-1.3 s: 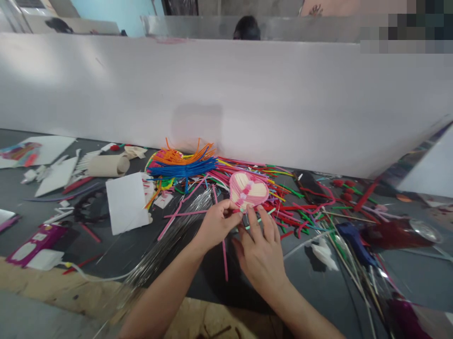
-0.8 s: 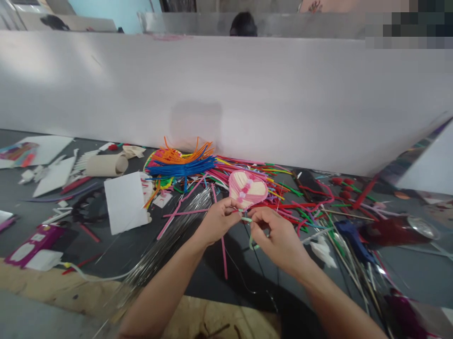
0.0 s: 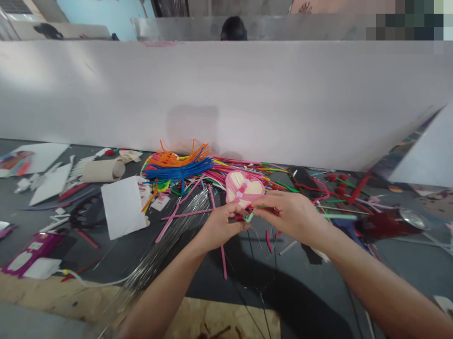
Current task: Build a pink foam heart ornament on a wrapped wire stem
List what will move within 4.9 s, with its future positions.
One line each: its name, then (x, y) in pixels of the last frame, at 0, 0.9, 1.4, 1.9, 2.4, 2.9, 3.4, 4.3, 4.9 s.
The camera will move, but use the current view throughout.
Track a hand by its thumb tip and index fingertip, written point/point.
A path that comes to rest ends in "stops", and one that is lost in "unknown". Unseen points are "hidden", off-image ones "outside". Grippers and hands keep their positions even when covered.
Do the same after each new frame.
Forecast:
light green pipe cleaner: (297, 216) (260, 219) (258, 221) (297, 223) (298, 224) (309, 225) (308, 225) (264, 223) (273, 222)
left hand: (252, 226)/(247, 217) (258, 228)/(252, 218) (260, 230)/(251, 219) (258, 230)/(250, 220) (257, 231)/(249, 222) (260, 230)/(249, 223) (258, 226)/(248, 221) (261, 229)/(249, 221) (259, 225)/(252, 221)
right hand: (257, 210)/(254, 210) (263, 213)/(254, 213) (260, 221)/(254, 222) (258, 226)/(252, 229) (258, 239)/(254, 240) (267, 230)/(259, 226) (261, 231)/(259, 233) (267, 224)/(262, 226) (264, 223)/(258, 226)

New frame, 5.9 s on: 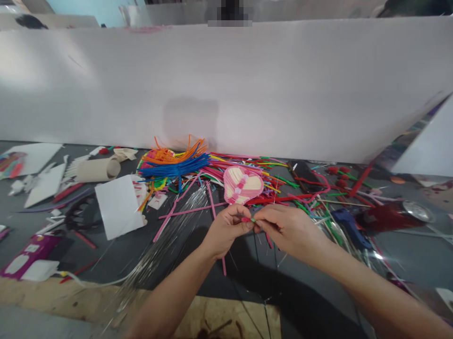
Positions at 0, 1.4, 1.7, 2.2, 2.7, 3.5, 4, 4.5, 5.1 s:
light green pipe cleaner: (269, 222) (314, 202) (313, 206) (323, 226) (335, 248) (338, 226) (314, 269) (293, 245) (319, 254)
left hand: (257, 225)/(251, 219) (259, 222)/(252, 218) (259, 222)/(251, 219) (266, 227)/(257, 225) (264, 227)/(255, 226) (255, 221)/(251, 218) (253, 216)/(249, 212) (263, 225)/(258, 220) (256, 226)/(257, 217)
right hand: (263, 220)/(255, 226) (270, 224)/(262, 222) (270, 227)/(264, 227) (258, 217)/(256, 220) (256, 220)/(262, 225) (280, 202)/(270, 202) (264, 225)/(260, 224) (261, 197)/(261, 206) (254, 217)/(267, 226)

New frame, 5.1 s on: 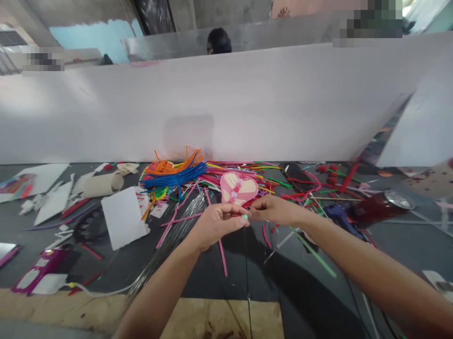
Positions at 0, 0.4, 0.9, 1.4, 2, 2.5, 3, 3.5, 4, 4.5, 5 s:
light green pipe cleaner: (304, 242) (303, 236) (273, 248) (252, 236) (247, 221) (292, 234) (250, 227) (251, 246) (237, 244) (236, 242) (242, 250)
left hand: (247, 222)/(249, 215) (242, 215)/(244, 218) (237, 214)/(234, 220) (242, 215)/(237, 222) (240, 219)/(239, 225) (245, 222)/(246, 224) (245, 220)/(249, 216) (243, 215)/(245, 217) (243, 221)/(246, 218) (242, 218)/(245, 216) (239, 217)/(243, 218)
right hand: (247, 216)/(259, 223) (250, 220)/(258, 228) (270, 212)/(264, 213) (251, 228)/(250, 225) (254, 220)/(250, 223) (253, 201)/(257, 208) (250, 235)/(260, 244) (258, 229)/(254, 220) (247, 224)/(245, 221) (250, 223)/(244, 219) (246, 247)/(244, 247)

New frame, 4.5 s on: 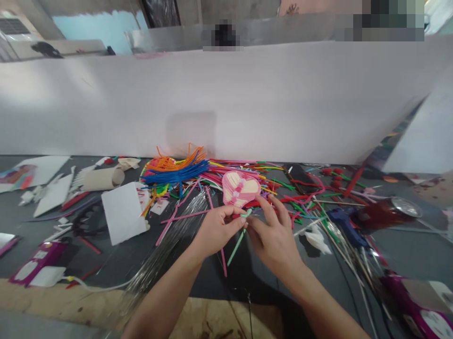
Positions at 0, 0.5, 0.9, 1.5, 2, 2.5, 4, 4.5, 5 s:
light green pipe cleaner: (238, 243) (243, 251) (244, 253) (259, 261) (249, 256) (316, 261) (278, 231) (231, 243) (224, 250)
left hand: (246, 219)/(248, 217) (242, 218)/(246, 219) (245, 220)/(247, 221) (245, 219)/(246, 222) (249, 217)/(248, 222) (254, 222)/(254, 224) (244, 220)/(247, 219) (239, 216)/(242, 217) (239, 225)/(243, 220)
right hand: (252, 224)/(247, 220) (247, 248)/(245, 248) (257, 253)/(248, 254) (265, 262)/(253, 265) (262, 295)/(257, 298) (266, 247)/(243, 251) (283, 228)/(278, 227) (296, 238)/(282, 231) (247, 249)/(230, 225)

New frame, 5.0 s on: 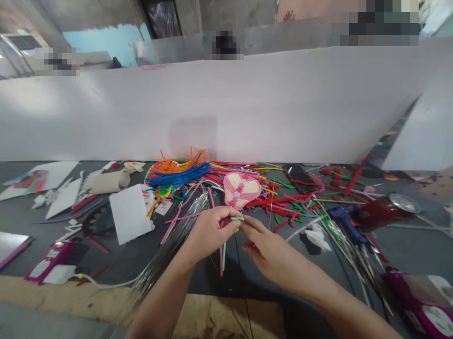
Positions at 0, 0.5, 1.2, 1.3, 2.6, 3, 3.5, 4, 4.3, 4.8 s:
light green pipe cleaner: (225, 245) (251, 244) (328, 189) (312, 176) (279, 214) (272, 220) (258, 234) (264, 252) (262, 230) (279, 221)
thin heart-shaped wire frame with stem: (241, 264) (243, 259) (240, 259) (241, 258) (245, 249) (240, 244) (235, 245) (236, 251) (238, 247) (240, 236)
left hand: (239, 221)/(243, 217) (236, 213)/(232, 216) (250, 215)/(255, 213) (252, 217)/(256, 218) (246, 202)/(245, 200) (238, 199)/(239, 200) (239, 202)/(241, 204) (246, 212)/(253, 212) (246, 212)/(254, 215) (243, 203)/(241, 192)
right hand: (247, 244)/(231, 222) (255, 246)/(241, 241) (267, 201)/(259, 205) (268, 194)/(264, 201) (258, 207)/(260, 217) (251, 222)/(249, 224) (267, 207)/(258, 207) (252, 225)/(249, 228) (256, 215)/(246, 217) (267, 198)/(264, 200)

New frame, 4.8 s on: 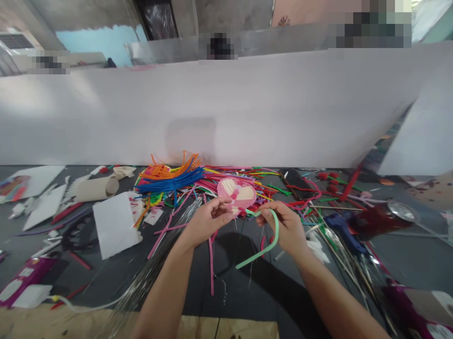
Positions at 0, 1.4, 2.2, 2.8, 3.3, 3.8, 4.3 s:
light green pipe cleaner: (275, 235) (283, 231) (313, 222) (313, 212) (273, 191) (225, 160) (222, 165)
thin heart-shaped wire frame with stem: (232, 252) (241, 244) (247, 254) (244, 252) (242, 248) (227, 229) (230, 231)
left hand: (236, 215)/(235, 202) (221, 216)/(221, 199) (259, 214)/(257, 217) (261, 214)/(259, 219) (245, 206)/(243, 215) (208, 183)/(210, 190) (209, 188)/(210, 194)
right hand: (262, 210)/(259, 211) (270, 203)/(266, 204) (267, 205)/(263, 207) (267, 203)/(266, 210) (268, 199)/(266, 207) (244, 257)/(243, 259) (250, 237)/(245, 239)

